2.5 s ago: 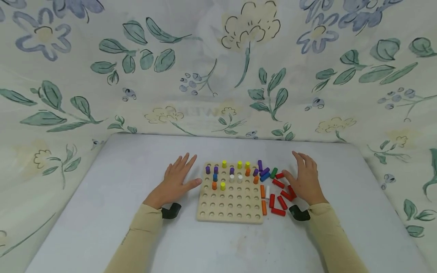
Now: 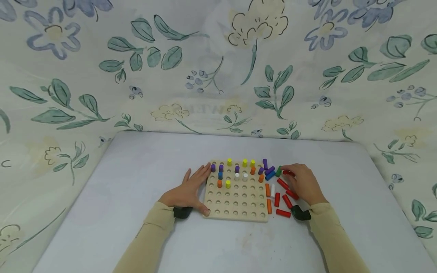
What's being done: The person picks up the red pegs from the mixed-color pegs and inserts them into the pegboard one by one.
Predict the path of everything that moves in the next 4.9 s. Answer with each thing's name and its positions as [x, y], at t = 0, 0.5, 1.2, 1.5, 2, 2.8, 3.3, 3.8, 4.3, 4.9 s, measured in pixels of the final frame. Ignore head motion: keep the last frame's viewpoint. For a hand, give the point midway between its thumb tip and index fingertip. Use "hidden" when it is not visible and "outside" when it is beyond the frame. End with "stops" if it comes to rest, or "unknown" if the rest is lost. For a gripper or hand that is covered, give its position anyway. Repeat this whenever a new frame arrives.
red wooden peg: [287, 172] [286, 167] [275, 167] [268, 167] [257, 171] [241, 176] [234, 179] [225, 183] [220, 185] [215, 187]
right hand: [271, 172] [270, 168] [260, 168] [253, 168] [244, 172] [228, 177] [220, 180] [211, 183] [206, 185] [202, 186]

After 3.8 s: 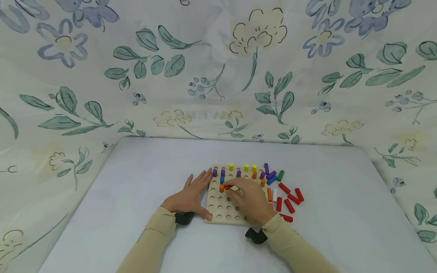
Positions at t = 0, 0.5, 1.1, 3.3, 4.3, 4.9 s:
red wooden peg: [227, 187] [222, 189] [217, 191] [213, 194] stops
right hand: [213, 187] [208, 189] [204, 191] [201, 194] [204, 191] [216, 186]

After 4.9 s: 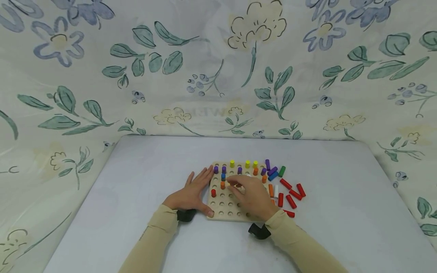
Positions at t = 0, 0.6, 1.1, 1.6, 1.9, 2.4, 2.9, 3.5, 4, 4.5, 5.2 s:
right hand: [216, 184] [234, 181] [244, 179] [252, 177] [257, 176] [263, 173] [267, 173] [270, 175] [271, 176] [270, 181] [269, 181]

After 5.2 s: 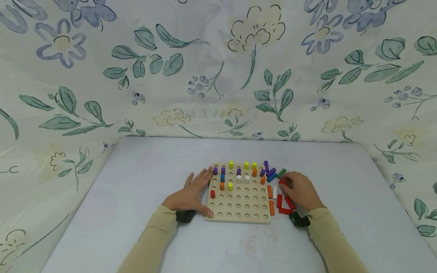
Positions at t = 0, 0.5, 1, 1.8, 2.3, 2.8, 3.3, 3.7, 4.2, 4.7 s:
red wooden peg: [283, 182] [284, 179] [285, 176] [282, 176] [280, 176] [278, 177] [274, 179] [271, 180] [268, 181] [264, 182]
right hand: [268, 182] [269, 180] [269, 178] [268, 177] [266, 177] [263, 177] [260, 179] [257, 181] [254, 182] [252, 183]

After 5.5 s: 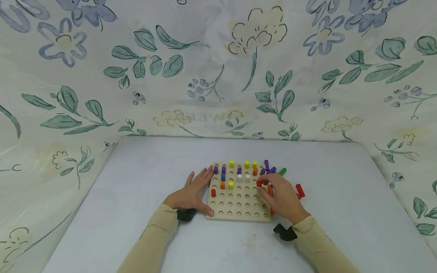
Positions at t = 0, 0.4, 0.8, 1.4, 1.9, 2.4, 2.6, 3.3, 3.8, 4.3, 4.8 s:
red wooden peg: [259, 184] [256, 187] [249, 190] [239, 190] [233, 191] [230, 192] [228, 193] [224, 194] stops
right hand: [246, 185] [242, 190] [235, 192] [226, 192] [220, 192] [216, 193] [214, 193] [211, 195] stops

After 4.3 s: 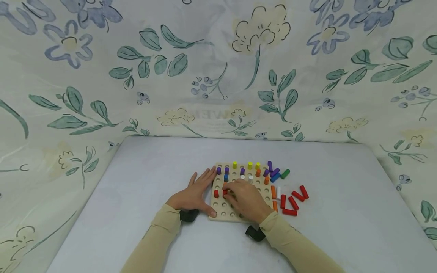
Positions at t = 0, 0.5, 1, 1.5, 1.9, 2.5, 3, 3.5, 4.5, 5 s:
right hand: [212, 192] [212, 193] [213, 192] [218, 191] [229, 188] [248, 188] [259, 188] [271, 184] [288, 180] [288, 184]

